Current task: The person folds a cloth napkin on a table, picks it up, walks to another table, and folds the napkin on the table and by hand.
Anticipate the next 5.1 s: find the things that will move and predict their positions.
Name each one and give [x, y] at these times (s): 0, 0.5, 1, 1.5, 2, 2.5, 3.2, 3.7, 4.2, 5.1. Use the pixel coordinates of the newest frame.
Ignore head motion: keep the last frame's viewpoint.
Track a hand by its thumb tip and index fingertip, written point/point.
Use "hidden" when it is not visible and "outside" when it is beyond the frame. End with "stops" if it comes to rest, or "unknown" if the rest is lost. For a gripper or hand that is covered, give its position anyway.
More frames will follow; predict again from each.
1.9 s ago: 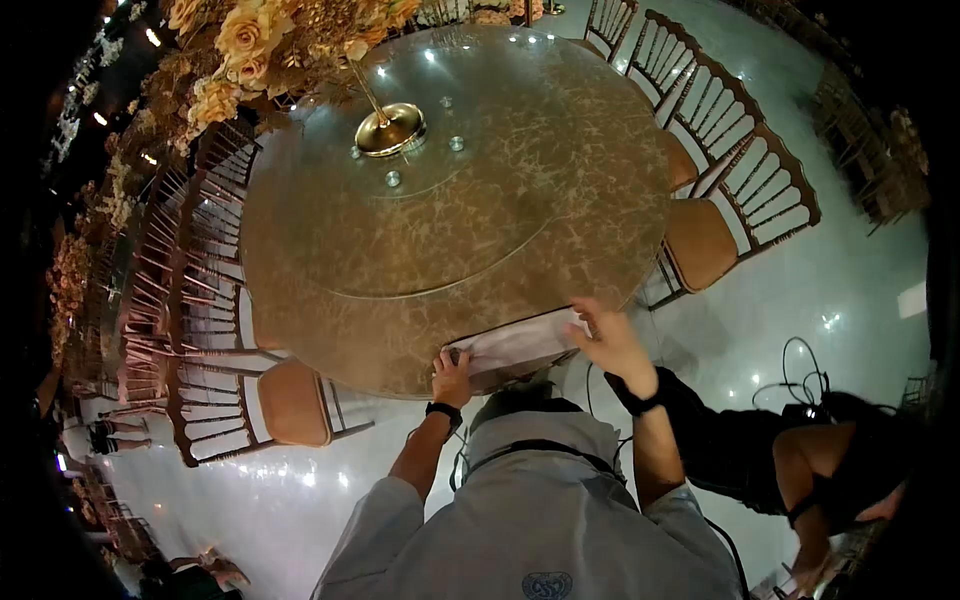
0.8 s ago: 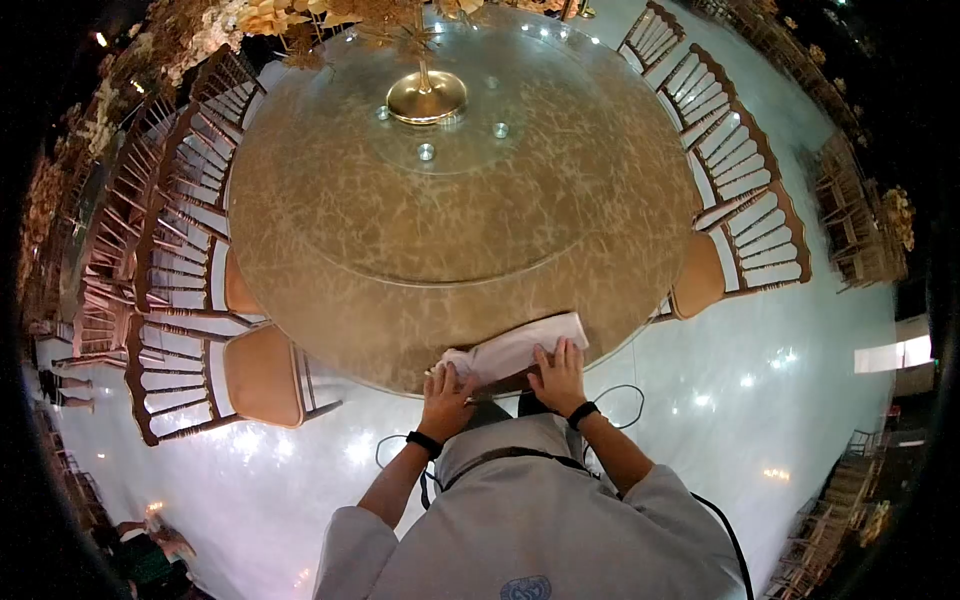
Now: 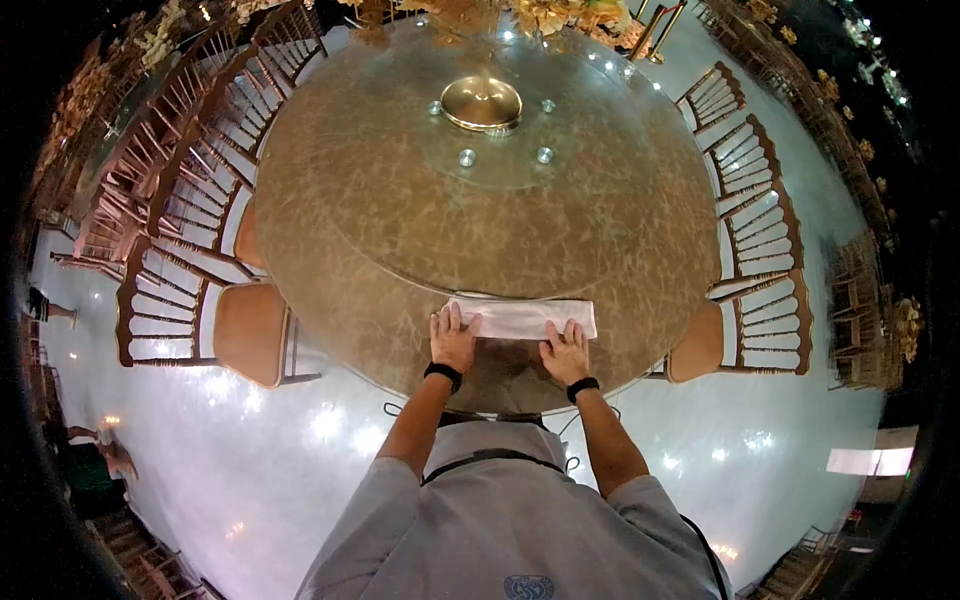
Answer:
pale pink cloth napkin: [523, 318] [527, 384] [565, 369] [605, 353] [629, 352] [642, 318] [657, 302] [675, 268] [676, 238] [667, 301]
left hand: [469, 338]/[475, 315] [477, 416]/[485, 391] [519, 407]/[531, 371] [576, 395]/[570, 360] [598, 401]/[593, 372] [617, 357]/[606, 325] [638, 340]/[636, 312] [659, 292]/[654, 270] [657, 263]/[655, 244] [637, 335]/[639, 315]
right hand: [540, 345]/[550, 321] [536, 414]/[557, 389] [573, 395]/[595, 375] [616, 376]/[634, 355] [638, 379]/[650, 357] [653, 342]/[664, 322] [669, 325]/[681, 305] [689, 287]/[695, 267] [690, 254]/[693, 235] [678, 327]/[688, 307]

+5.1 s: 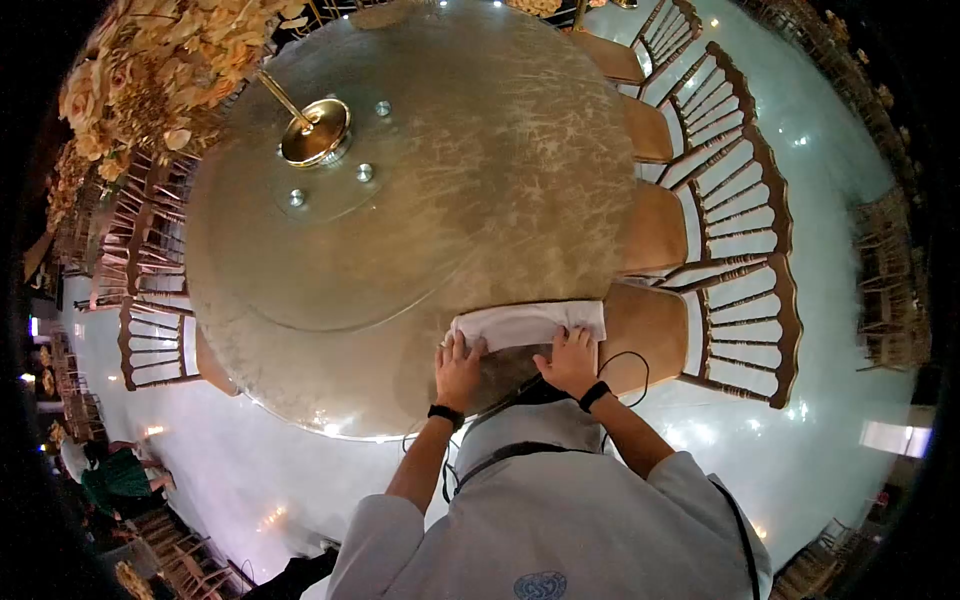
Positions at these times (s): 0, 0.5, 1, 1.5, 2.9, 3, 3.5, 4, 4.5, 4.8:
pale pink cloth napkin: [528, 322] [538, 305] [562, 241] [567, 200] [571, 250] [567, 265] [518, 351] [558, 376] [678, 402] [743, 435]
left hand: [480, 367]/[483, 343] [510, 353]/[496, 320] [531, 281]/[518, 245] [546, 236]/[528, 206] [523, 316]/[531, 299] [524, 336]/[530, 320] [483, 394]/[486, 378] [521, 397]/[526, 387] [650, 396]/[646, 385] [742, 424]/[739, 412]
right hand: [541, 356]/[566, 328] [559, 331]/[576, 301] [593, 265]/[596, 242] [601, 216]/[597, 197] [604, 274]/[607, 247] [599, 274]/[598, 242] [558, 339]/[557, 322] [595, 392]/[604, 384] [700, 416]/[695, 410] [760, 447]/[758, 421]

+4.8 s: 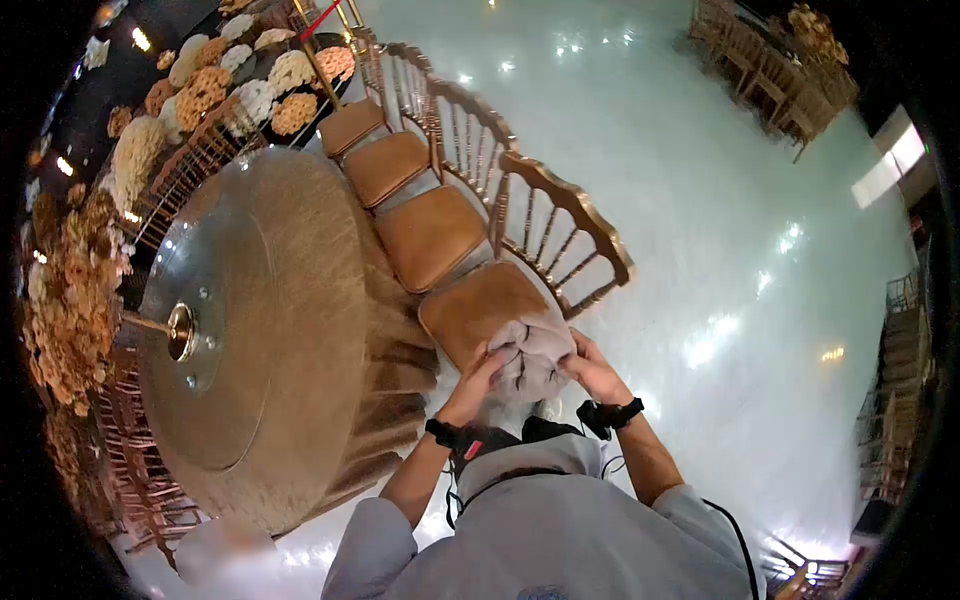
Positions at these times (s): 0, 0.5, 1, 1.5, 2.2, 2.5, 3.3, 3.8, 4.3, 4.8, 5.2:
pale pink cloth napkin: [528, 358] [694, 309] [758, 246] [756, 195] [732, 122] [717, 97] [648, 42] [631, 23] [611, 18] outside outside
left hand: [502, 351]/[509, 339] [673, 309]/[669, 291] [739, 242]/[737, 236] [739, 203]/[735, 194] [728, 125]/[725, 126] [712, 129]/[716, 136] [682, 93]/[676, 95] [621, 42]/[621, 44] [604, 16]/[599, 19] outside outside
right hand: [563, 357]/[549, 329] [725, 320]/[713, 292] [780, 251]/[770, 252] [777, 188]/[767, 196] [740, 123]/[730, 118] [725, 96]/[716, 91] [655, 47]/[655, 42] [638, 24]/[637, 23] [621, 16]/[619, 17] outside outside

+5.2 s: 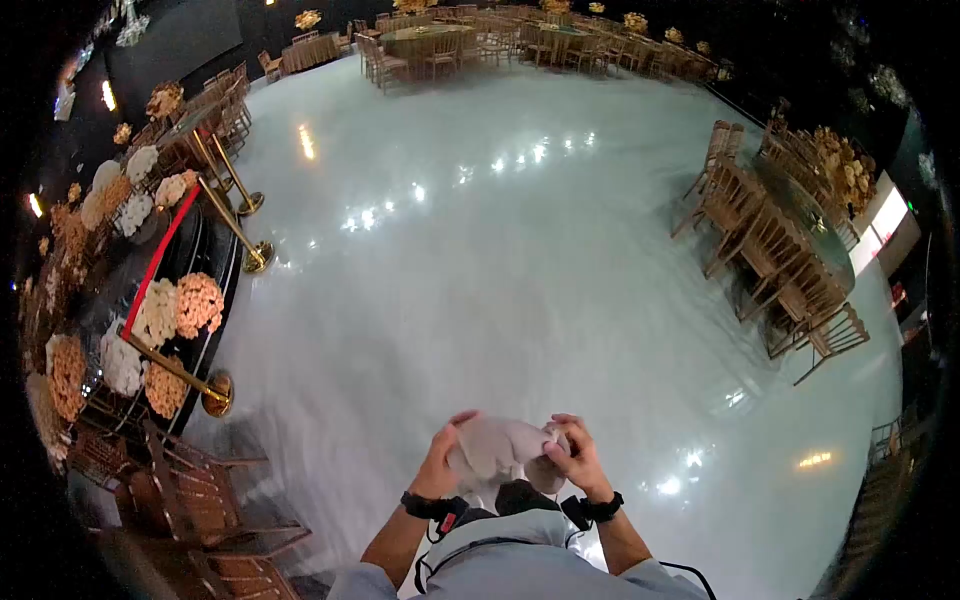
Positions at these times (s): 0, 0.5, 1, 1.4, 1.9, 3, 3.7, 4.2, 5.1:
pale pink cloth napkin: [504, 451] [487, 325] [495, 229] [504, 181] [484, 159] [490, 93] [487, 78] [494, 71] [482, 54]
left hand: [451, 424]/[478, 413] [459, 327]/[461, 319] [502, 232]/[502, 226] [505, 180]/[507, 176] [483, 144]/[483, 142] [479, 84]/[482, 87] [475, 76]/[477, 80] [482, 68]/[484, 71] [482, 54]/[478, 55]
right hand: [546, 444]/[550, 433] [507, 309]/[514, 319] [496, 243]/[495, 232] [505, 195]/[505, 190] [488, 168]/[483, 169] [499, 94]/[500, 99] [495, 75]/[496, 78] [502, 71]/[502, 73] [481, 54]/[481, 57]

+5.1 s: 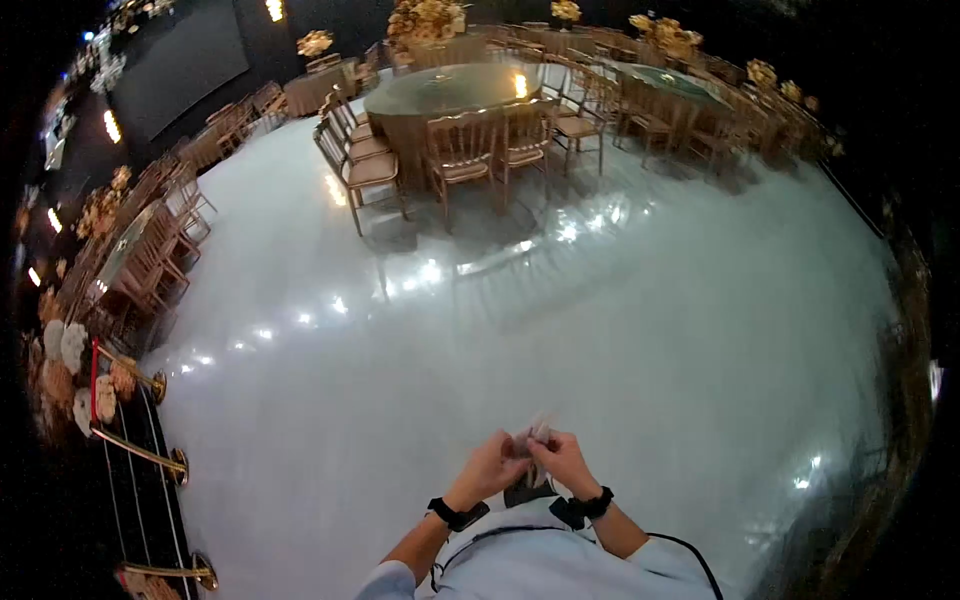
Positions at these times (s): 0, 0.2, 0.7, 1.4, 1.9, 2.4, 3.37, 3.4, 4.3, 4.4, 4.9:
pale pink cloth napkin: [530, 447] [525, 424] [553, 315] [525, 223] [489, 167] [457, 188] [384, 172] [383, 172] [328, 155] [322, 152] [317, 145]
left hand: [523, 464]/[510, 450] [522, 433]/[515, 419] [528, 309]/[527, 310] [472, 233]/[475, 236] [446, 179]/[455, 184] [441, 189]/[439, 194] [368, 182]/[371, 187] [366, 181]/[368, 187] [317, 154]/[317, 156] [310, 152]/[309, 155] [308, 142]/[305, 148]
right hand: [525, 450]/[524, 448] [527, 426]/[528, 428] [575, 303]/[573, 310] [568, 200]/[567, 212] [522, 140]/[512, 151] [479, 176]/[479, 182] [400, 156]/[402, 159] [397, 154]/[399, 157] [344, 145]/[344, 146] [337, 141]/[337, 143] [328, 145]/[331, 134]

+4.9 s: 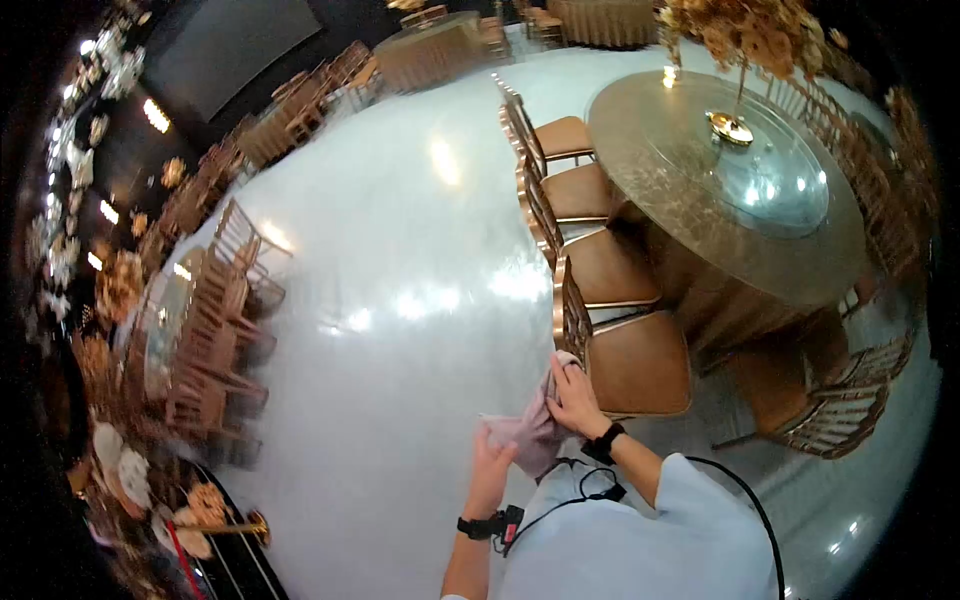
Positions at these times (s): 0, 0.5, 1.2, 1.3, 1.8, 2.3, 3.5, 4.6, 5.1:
pale pink cloth napkin: [533, 424] [554, 353] [568, 361] [564, 365] [558, 307] [573, 356] [570, 371] [567, 313] [568, 354]
left hand: [514, 448]/[493, 428] [527, 325]/[529, 310] [552, 363]/[579, 349] [555, 363]/[577, 349] [558, 303]/[568, 295] [561, 356]/[569, 345] [547, 362]/[568, 351] [560, 301]/[574, 293] [555, 336]/[577, 330]
right hand: [555, 400]/[557, 361] [570, 384]/[574, 356] [551, 374]/[580, 363] [544, 376]/[576, 368] [549, 317]/[575, 317] [559, 366]/[578, 375] [556, 386]/[580, 393] [550, 333]/[574, 333] [560, 383]/[581, 375]

